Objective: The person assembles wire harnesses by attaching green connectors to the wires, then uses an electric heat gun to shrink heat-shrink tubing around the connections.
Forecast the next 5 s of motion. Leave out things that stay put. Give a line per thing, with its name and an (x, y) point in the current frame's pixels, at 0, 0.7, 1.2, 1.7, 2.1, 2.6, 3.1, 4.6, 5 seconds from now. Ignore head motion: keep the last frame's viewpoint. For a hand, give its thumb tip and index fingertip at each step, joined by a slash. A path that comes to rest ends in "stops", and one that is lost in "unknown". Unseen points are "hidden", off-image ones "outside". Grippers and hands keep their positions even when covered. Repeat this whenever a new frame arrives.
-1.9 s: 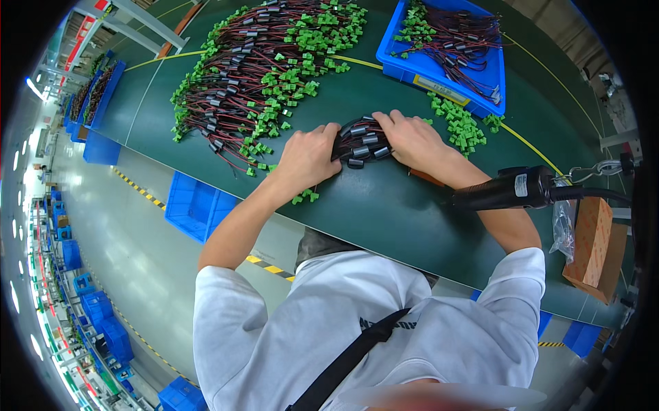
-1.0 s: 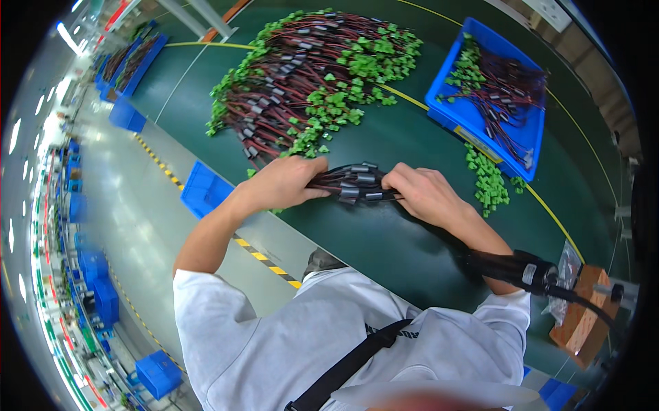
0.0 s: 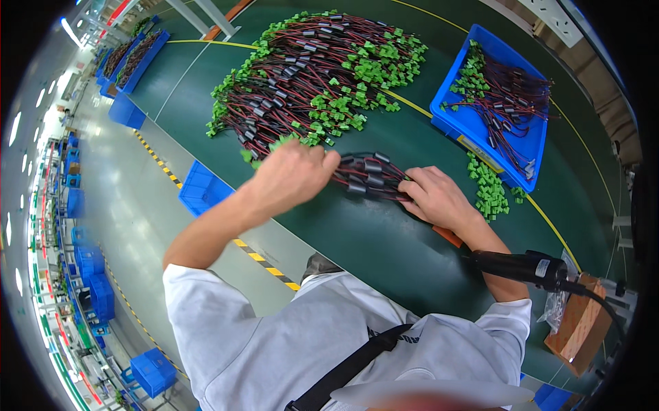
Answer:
bundle of red-black cables with green connectors: (366, 175) (263, 88) hidden hidden hidden hidden hidden hidden hidden
bundle of red-black cables with bare ends: hidden hidden hidden hidden hidden (508, 100) (518, 85) (392, 215) (398, 219)
left hand: (316, 170)/(319, 164) (238, 82)/(242, 77) (224, 95)/(237, 79) (460, 106)/(472, 101) (471, 123)/(481, 115) (486, 107)/(498, 85) (495, 87)/(494, 73) (377, 215)/(389, 197) (419, 204)/(424, 189)
right hand: (405, 199)/(395, 185) (490, 176)/(490, 163) (539, 159)/(535, 147) (578, 165)/(577, 151) (581, 173)/(580, 160) (582, 174)/(580, 161) (583, 174)/(581, 161) (488, 214)/(472, 200) (493, 203)/(496, 192)

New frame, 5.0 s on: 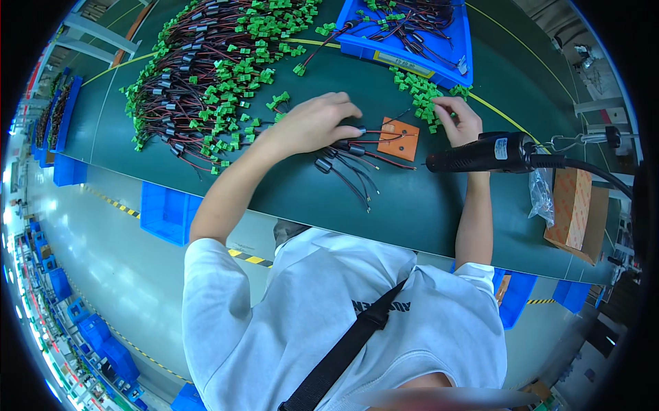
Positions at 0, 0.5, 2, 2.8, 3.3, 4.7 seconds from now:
left hand: (354, 132)/(355, 116) (359, 127)/(359, 117) (368, 128)/(367, 129) (366, 134)/(365, 129) (376, 135)/(374, 129) (365, 134)/(363, 132)
right hand: (435, 109)/(434, 98) (430, 110)/(431, 105) (401, 143)/(397, 129) (394, 140)/(391, 127) (408, 134)/(406, 119) (395, 139)/(394, 122)

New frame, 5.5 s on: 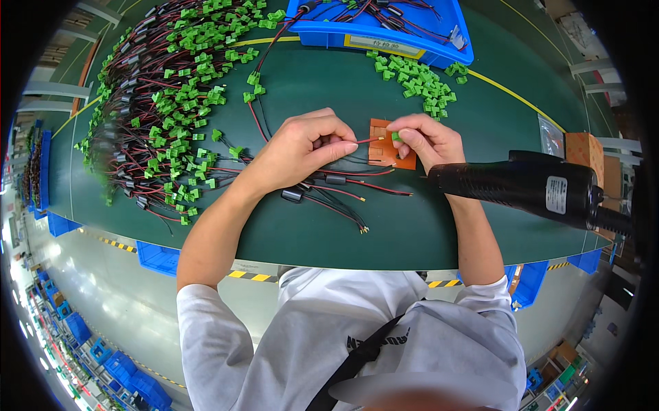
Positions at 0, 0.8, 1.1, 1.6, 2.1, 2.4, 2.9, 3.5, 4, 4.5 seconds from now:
red-black cable with ferrite bead: (332, 142) (332, 141) (331, 142) (331, 145) (333, 150) (334, 149) (332, 148) (333, 149) (334, 153) (345, 155)
small green connector: (396, 136) (388, 134) (384, 137) (382, 140) (374, 145) (376, 143) (377, 143) (377, 142) (374, 149) hidden
left hand: (351, 149)/(349, 142) (349, 144)/(347, 137) (350, 144)/(347, 139) (350, 147)/(346, 143) (352, 154)/(347, 150) (351, 150)/(346, 146) (349, 149)/(344, 145) (350, 152)/(345, 148) (350, 157)/(348, 154) (362, 162)/(359, 155)
right hand: (396, 135)/(386, 124) (387, 143)/(388, 127) (384, 145)/(387, 132) (382, 146)/(385, 133) stops

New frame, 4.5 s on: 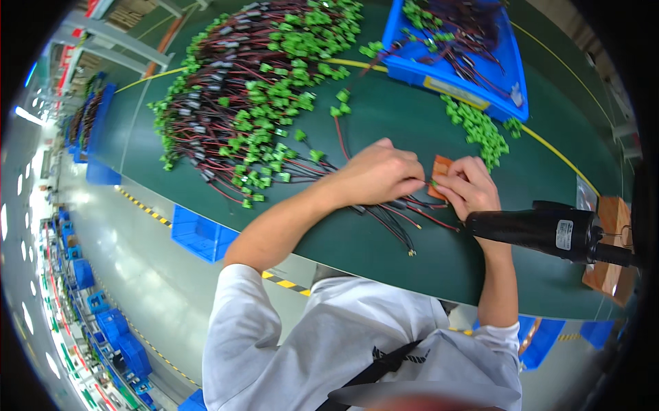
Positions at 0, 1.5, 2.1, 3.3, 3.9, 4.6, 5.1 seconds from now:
black electric screwdriver: (535, 229) (503, 156) (514, 157) (552, 154) (544, 229) stops
red-black cable with ferrite bead: (404, 180) (400, 172) (401, 171) (364, 135) stops
red-black cable with ferrite bead: hidden hidden hidden (404, 193) (400, 166) (405, 166) (404, 172)
small green connector: hidden (431, 179) (432, 180) (422, 113) stops
left hand: (417, 188)/(416, 182) (418, 175)/(413, 171) (419, 176)/(412, 172) (409, 190)/(411, 175) (415, 176)/(412, 171) (419, 178)/(407, 177) (420, 179)/(417, 173)
right hand: (443, 188)/(444, 178) (471, 139)/(480, 129) (489, 143)/(496, 119) (565, 155)/(524, 87) (471, 126)/(476, 126) (456, 169)/(452, 150) (454, 175)/(450, 157)

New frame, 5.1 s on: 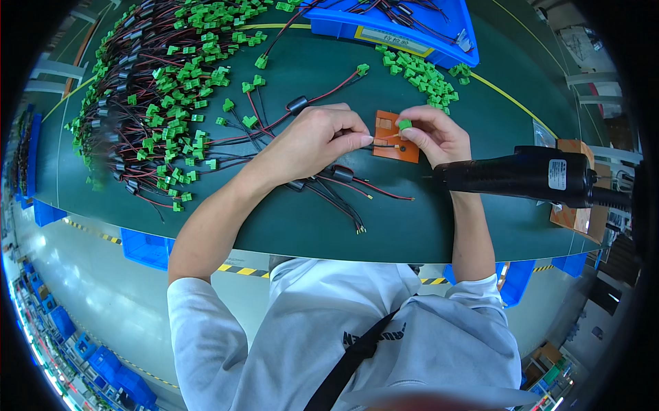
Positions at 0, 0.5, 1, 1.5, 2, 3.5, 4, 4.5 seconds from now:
black electric screwdriver: (517, 175) (517, 175) (517, 175) (517, 175) (517, 175) (482, 118) (477, 113) (482, 111)
small green connector: (405, 125) (399, 128) (395, 132) (390, 136) (378, 142) (384, 141) (383, 141) (380, 135)
right hand: (405, 133)/(399, 115) (402, 132)/(395, 118) (400, 137)/(392, 121) (392, 141)/(389, 126) (385, 148)/(379, 134) (439, 96)/(454, 84) (430, 95)/(440, 80) (440, 92)/(451, 77)

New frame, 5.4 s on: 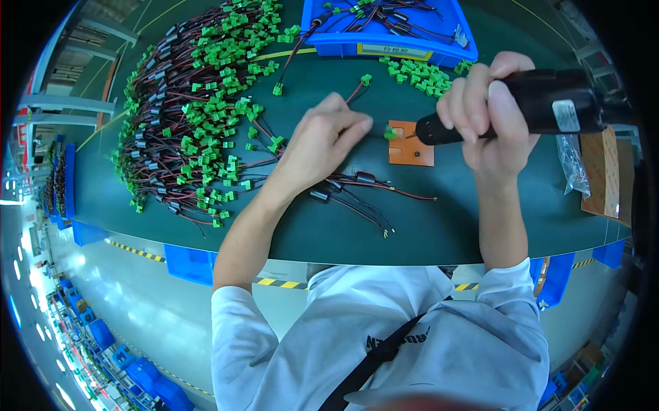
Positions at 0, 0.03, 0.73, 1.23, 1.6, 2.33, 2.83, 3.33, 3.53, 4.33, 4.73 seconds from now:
black electric screwdriver: (517, 107) (519, 105) (528, 155) stops
red-black cable with ferrite bead: (345, 132) (344, 122) (326, 127) (326, 127) (326, 127) (326, 127) (326, 127) hidden hidden hidden hidden
red-black cable with ferrite bead: hidden hidden hidden (346, 129) (360, 143) (368, 149) (365, 139) stops
small green connector: (390, 134) (389, 123) (379, 83) stops
small green connector: hidden hidden hidden hidden (427, 111) (419, 118) (407, 126) (407, 127) (408, 126) (411, 131) (408, 133)
left hand: (368, 134)/(369, 121) (365, 124)/(365, 109) outside (344, 128)/(348, 117) (369, 148)/(369, 136) (380, 152)/(379, 143) (378, 137)/(379, 126) (373, 135)/(371, 129) (374, 138)/(371, 134) (380, 137)/(377, 137) (380, 139)/(375, 137)
right hand: (474, 91)/(482, 71) (487, 88)/(491, 69) (427, 84)/(429, 77) (424, 91)/(424, 79) (428, 116)/(421, 105) (415, 129)/(406, 114) (410, 135)/(406, 119) (410, 135)/(408, 121) (412, 133)/(409, 119) (416, 137)/(411, 124) (412, 135)/(409, 124)

